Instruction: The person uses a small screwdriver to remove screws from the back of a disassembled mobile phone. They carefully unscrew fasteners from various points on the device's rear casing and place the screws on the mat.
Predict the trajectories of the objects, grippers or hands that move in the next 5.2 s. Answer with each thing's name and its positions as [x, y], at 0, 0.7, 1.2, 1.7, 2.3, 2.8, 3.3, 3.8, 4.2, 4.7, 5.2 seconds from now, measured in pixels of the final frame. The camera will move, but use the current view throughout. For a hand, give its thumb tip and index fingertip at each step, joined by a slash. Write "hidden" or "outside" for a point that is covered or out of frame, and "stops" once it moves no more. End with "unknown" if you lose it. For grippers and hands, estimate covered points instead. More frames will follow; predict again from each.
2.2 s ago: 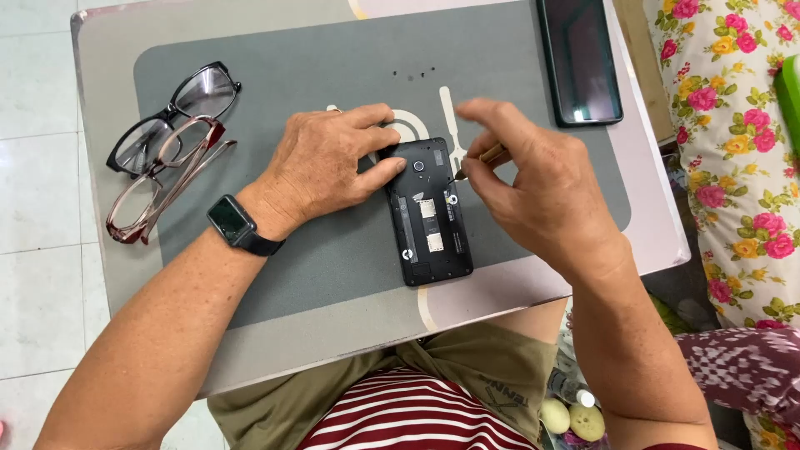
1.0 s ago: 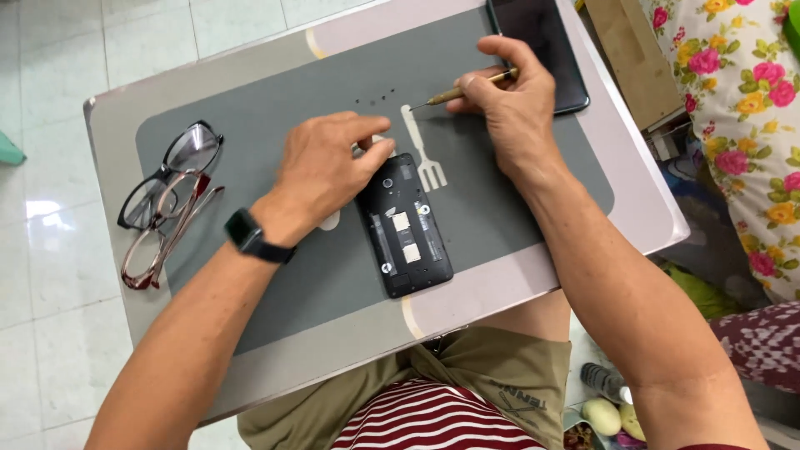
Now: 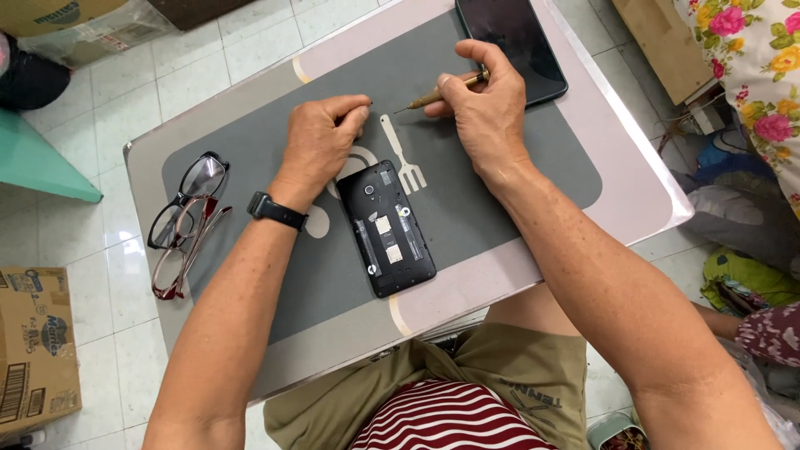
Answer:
small brass screwdriver: [442, 93] [444, 99] [475, 190] [470, 223] [474, 227] [456, 240] [411, 236] [405, 245] [401, 247] [408, 243] [411, 243]
left hand: [362, 108]/[373, 104] [360, 151]/[361, 151] [358, 177]/[357, 172] [352, 180]/[354, 175] [354, 182]/[352, 174] [354, 182]/[352, 174] [360, 196]/[354, 178] stops
right hand: [442, 77]/[452, 49] [443, 72]/[455, 50] [474, 163]/[479, 141] [465, 189]/[475, 169] [477, 192]/[481, 181] [469, 208]/[456, 207] [404, 221]/[386, 212] [403, 221]/[381, 216] [417, 244]/[365, 226] [403, 223]/[384, 215] [405, 232]/[382, 216]

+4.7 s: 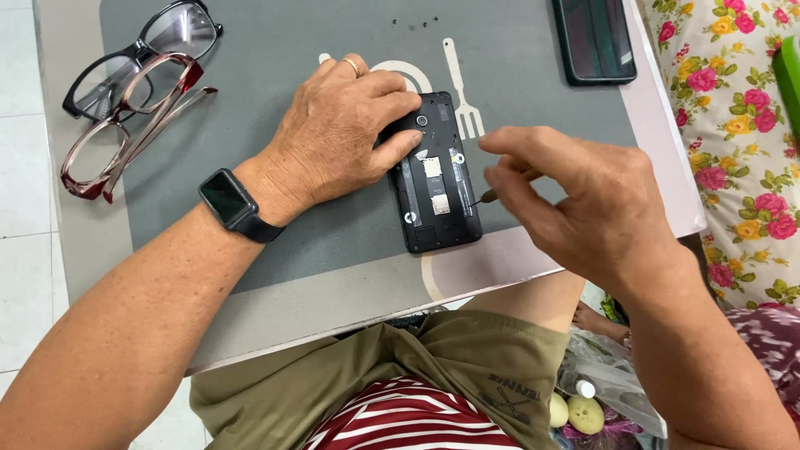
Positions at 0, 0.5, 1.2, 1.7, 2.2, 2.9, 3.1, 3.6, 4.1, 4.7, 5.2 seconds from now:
small brass screwdriver: [506, 188] [509, 188] [523, 182] [510, 189] [513, 189] [507, 188] [511, 183] [515, 183] [511, 186] [495, 201] [509, 183]
left hand: [416, 131]/[410, 111] [415, 130]/[412, 108] [428, 141]/[408, 116] [418, 144]/[413, 112] stops
right hand: [501, 163]/[490, 146] [500, 175]/[484, 147] [507, 166]/[480, 145] [501, 185]/[470, 150] [511, 186]/[476, 147] [502, 185]/[472, 149] [489, 171]/[478, 144] [508, 173]/[475, 153] [493, 181]/[475, 143] [499, 200]/[459, 177] [503, 176]/[478, 137]

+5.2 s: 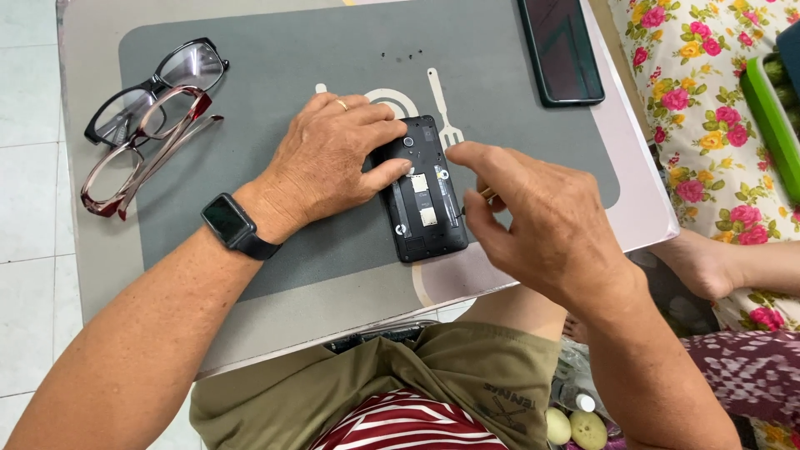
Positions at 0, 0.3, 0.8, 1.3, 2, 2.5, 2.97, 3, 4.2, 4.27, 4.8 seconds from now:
small brass screwdriver: [486, 195] [486, 200] [479, 203] [492, 194] [492, 194] [489, 199] [494, 198] [494, 195] [518, 196] [521, 197] [508, 197]
right hand: [481, 189]/[456, 154] [488, 202]/[452, 162] [470, 198]/[444, 179] [472, 186]/[462, 154] [475, 184]/[467, 150] [490, 202]/[455, 166] [477, 193]/[465, 153] [472, 190]/[467, 151] [503, 188]/[497, 157] [492, 193]/[497, 163] [513, 180]/[491, 164]

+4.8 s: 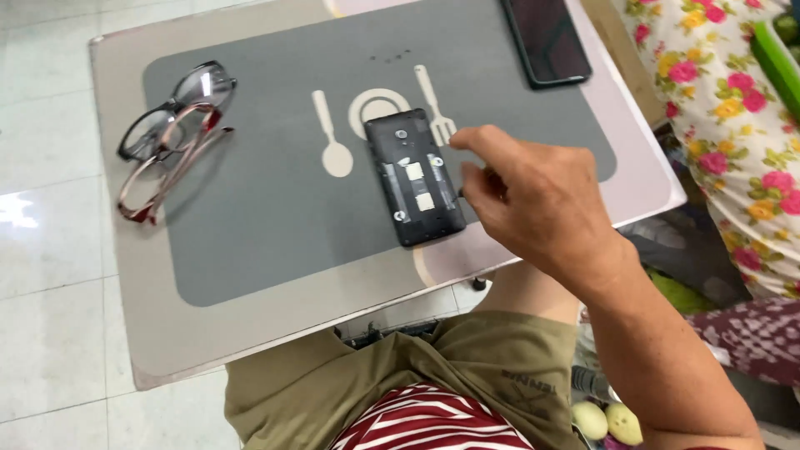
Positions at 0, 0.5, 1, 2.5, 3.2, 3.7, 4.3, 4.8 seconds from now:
small brass screwdriver: [481, 179] [481, 178] [473, 190] [456, 188] [463, 181] [459, 183] [468, 178] [470, 176]
right hand: [486, 162]/[461, 148] [473, 168]/[447, 142] [468, 184]/[435, 159] [463, 183]/[440, 180] [458, 187]/[424, 158] [445, 195]/[422, 167] [463, 169]/[428, 148] [472, 172]/[435, 139]

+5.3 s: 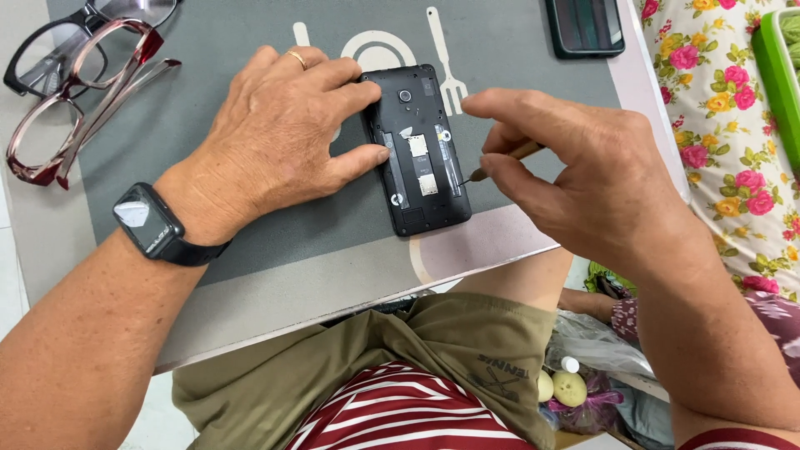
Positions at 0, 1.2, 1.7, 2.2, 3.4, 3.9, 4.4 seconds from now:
small brass screwdriver: [505, 161] [565, 136] [512, 15] [509, 17] [523, 37] [603, 140] [538, 211]
tiny black screw: hidden [478, 161] [438, 28] [448, 27] hidden hidden hidden
left hand: [381, 158]/[368, 101] [377, 154]/[368, 98] [382, 70]/[382, 48] [429, 32]/[436, 45] [376, 55]/[380, 57] [382, 97]/[380, 74] [381, 98]/[379, 72]
right hand: [493, 148]/[471, 110] [536, 132]/[607, 24] [514, 5]/outside [506, 4]/outside [535, 29]/[545, 39] [635, 107]/[674, 63] [581, 184]/[573, 153]

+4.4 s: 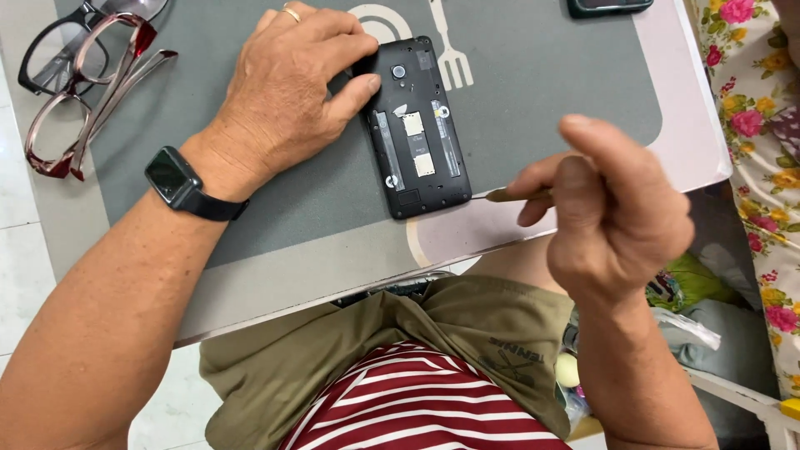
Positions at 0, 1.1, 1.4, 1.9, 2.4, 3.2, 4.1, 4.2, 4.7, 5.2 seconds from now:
small brass screwdriver: [531, 194] [484, 188] [482, 189] [484, 186] [487, 192] hidden [466, 196] [460, 196] [466, 198] [461, 201]
left hand: [374, 78]/[371, 51] [377, 86]/[373, 58] [374, 85]/[372, 57] [372, 88]/[372, 56] [445, 177]/[461, 129] [434, 166]/[436, 163] [351, 67]/[337, 43] [351, 68]/[338, 42] [369, 89]/[368, 37] [361, 72]/[355, 48]
right hand: [579, 163]/[568, 128] [508, 170]/[471, 144] [497, 185]/[457, 153] [499, 162]/[466, 146] [513, 194]/[465, 166] [466, 194]/[443, 177] [492, 187]/[453, 164] [477, 183]/[447, 166] [491, 175]/[472, 158] [486, 189]/[456, 176]

